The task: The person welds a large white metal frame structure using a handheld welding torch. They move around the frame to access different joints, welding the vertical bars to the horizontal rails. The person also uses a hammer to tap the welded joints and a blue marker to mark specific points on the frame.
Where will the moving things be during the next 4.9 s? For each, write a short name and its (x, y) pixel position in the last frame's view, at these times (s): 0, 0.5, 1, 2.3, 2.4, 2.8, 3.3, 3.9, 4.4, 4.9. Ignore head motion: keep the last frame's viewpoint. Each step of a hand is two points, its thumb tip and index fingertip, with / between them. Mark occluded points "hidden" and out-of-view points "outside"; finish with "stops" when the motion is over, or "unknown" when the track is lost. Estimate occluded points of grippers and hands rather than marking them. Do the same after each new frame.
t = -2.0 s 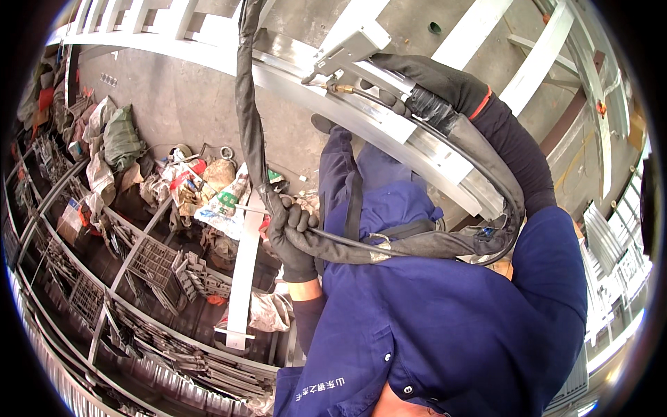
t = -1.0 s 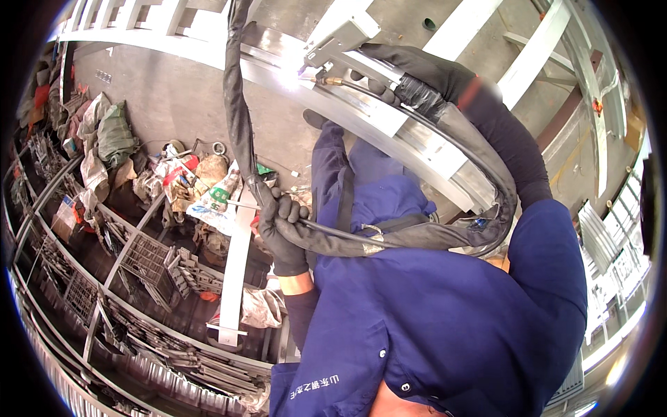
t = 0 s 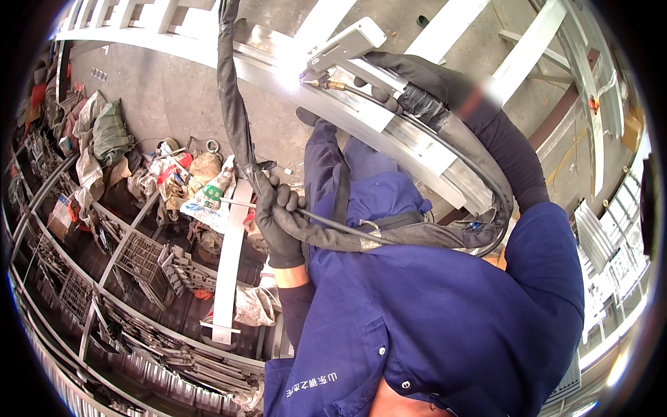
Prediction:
handheld welding torch: (349, 50) (366, 54) (429, 117) (429, 112) (430, 112) (435, 115) (446, 127) (446, 130) (485, 180) (496, 191)
black sleeved welding cable: (287, 219) (293, 222) (368, 206) (373, 211) (373, 210) (377, 212) (391, 213) (395, 218) (413, 251) (432, 258)
left hand: (267, 190)/(275, 179) (275, 191)/(284, 179) (364, 183)/(372, 176) (364, 178)/(371, 173) (364, 177)/(371, 172) (369, 178)/(377, 172) (386, 180)/(392, 175) (392, 185)/(396, 178) (420, 227)/(425, 216) (436, 239)/(437, 229)
right hand: (374, 64)/(352, 68) (394, 73)/(371, 71) (454, 151)/(431, 136) (451, 143)/(427, 129) (450, 140)/(428, 129) (451, 129)/(434, 141) (467, 182)/(441, 139) (460, 149)/(442, 154) (492, 205)/(476, 195) (505, 222)/(488, 195)

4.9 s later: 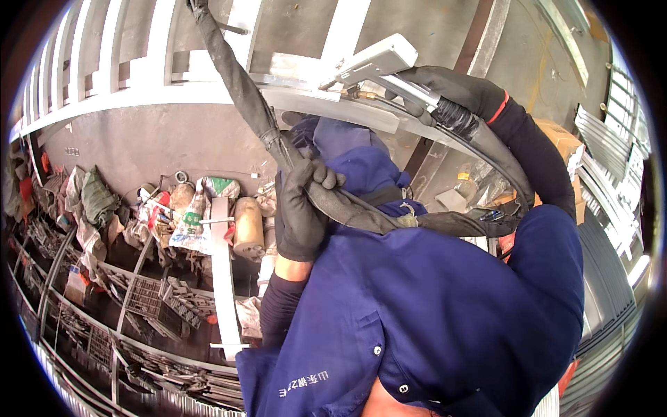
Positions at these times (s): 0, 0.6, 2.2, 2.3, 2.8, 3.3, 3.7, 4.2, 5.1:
handheld welding torch: (379, 65) (368, 59) (385, 64) (388, 66) (398, 70) (467, 26) (532, 12) (610, 240) hidden
black sleeved welding cable: (318, 192) (329, 181) (348, 175) (351, 175) (358, 173) (340, 177) (249, 162) (104, 73) (140, 7)
left hand: (304, 161)/(309, 151) (312, 148)/(319, 140) (330, 143)/(336, 133) (334, 141)/(340, 131) (342, 139)/(347, 130) (325, 145)/(333, 138) (251, 142)/(257, 140) (87, 28)/(107, 14) (138, 9)/(143, 10)
right hand: (413, 95)/(382, 80) (398, 82)/(373, 76) (410, 85)/(397, 94) (415, 90)/(400, 95) (426, 97)/(400, 90) (496, 57)/(469, 53) (555, 57)/(523, 50) (575, 226)/(570, 203) outside

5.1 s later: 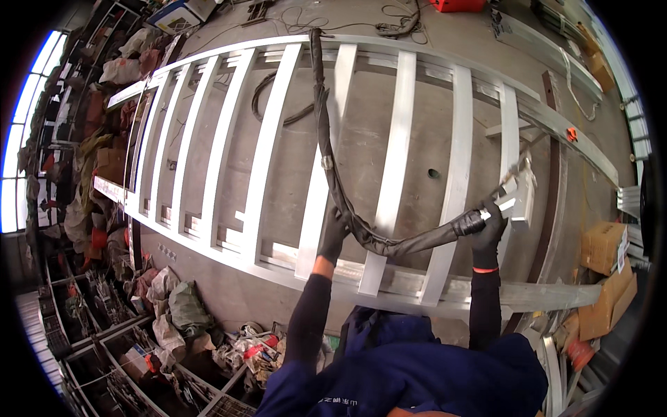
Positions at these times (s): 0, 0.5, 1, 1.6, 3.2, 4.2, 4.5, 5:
handheld welding torch: (520, 191) (391, 47) hidden (201, 221) (197, 186) (149, 218) stops
black sleeved welding cable: (342, 208) (316, 187) outside (278, 158) (230, 151) (225, 146) stops
left hand: (347, 214)/(340, 209) (340, 264)/(337, 259) (308, 276)/(309, 269) (282, 380)/(285, 378) (192, 330)/(189, 326) (182, 320)/(184, 319) (161, 323)/(163, 325) (137, 313)/(138, 314)
right hand: (486, 200)/(488, 195) (407, 96)/(408, 100) unknown

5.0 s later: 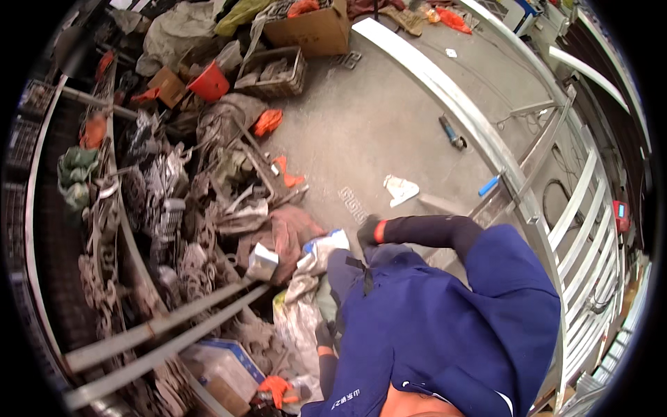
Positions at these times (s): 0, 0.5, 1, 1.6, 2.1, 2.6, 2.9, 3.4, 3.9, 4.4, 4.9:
left hand: (328, 322)/(331, 324) (266, 206)/(265, 204) (260, 59)/(263, 59) outside outside unknown
right hand: (367, 247)/(363, 243) (335, 103)/(342, 100) (368, 52)/(378, 58) (365, 49)/(371, 58) (399, 32)/(401, 41) (451, 2)/(453, 7) (445, 9)/(445, 18) (440, 14)/(440, 21) (493, 30)/(489, 33) (537, 60)/(534, 60) (554, 79)/(551, 77)

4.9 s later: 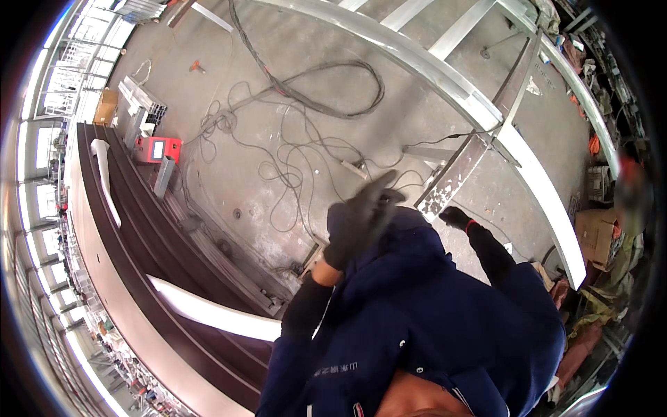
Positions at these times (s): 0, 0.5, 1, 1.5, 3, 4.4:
long bar clamp with blue handle: (523, 87) (523, 87) (527, 78) (531, 73) (321, 34) outside
left hand: (396, 200)/(399, 178) (323, 144)/(326, 135) (281, 105)/(281, 100) (372, 48)/(373, 48) (183, 68)/(187, 66) (290, 39)/(286, 38)
right hand: (441, 214)/(444, 217) (428, 165)/(430, 169) (498, 93)/(508, 99) (523, 79)/(523, 88) (412, 7)/(414, 7) outside

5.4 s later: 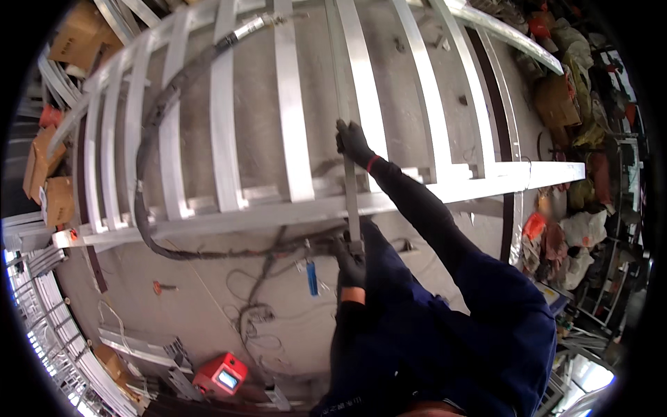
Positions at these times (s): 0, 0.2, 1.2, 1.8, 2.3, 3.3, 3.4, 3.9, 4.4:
long bar clamp with blue handle: (344, 115) (347, 161) (351, 133) (345, 97) (335, 140) (348, 205) (360, 206) (387, 225) (376, 209)
left hand: (334, 240)/(347, 231) (348, 244)/(357, 242) (323, 246)/(326, 253) (309, 233)/(315, 236) (301, 241)/(304, 240) (310, 257)/(317, 254) (310, 284)/(310, 280) (317, 289)/(317, 288) (324, 281)/(332, 291)
right hand: (337, 120)/(339, 131) (334, 115)/(335, 126) (365, 223)/(361, 222) (357, 220)/(352, 224) (347, 222)/(342, 227) (378, 218)/(377, 218) (380, 217)/(384, 220) (383, 225)/(377, 204) (374, 198)/(378, 180)

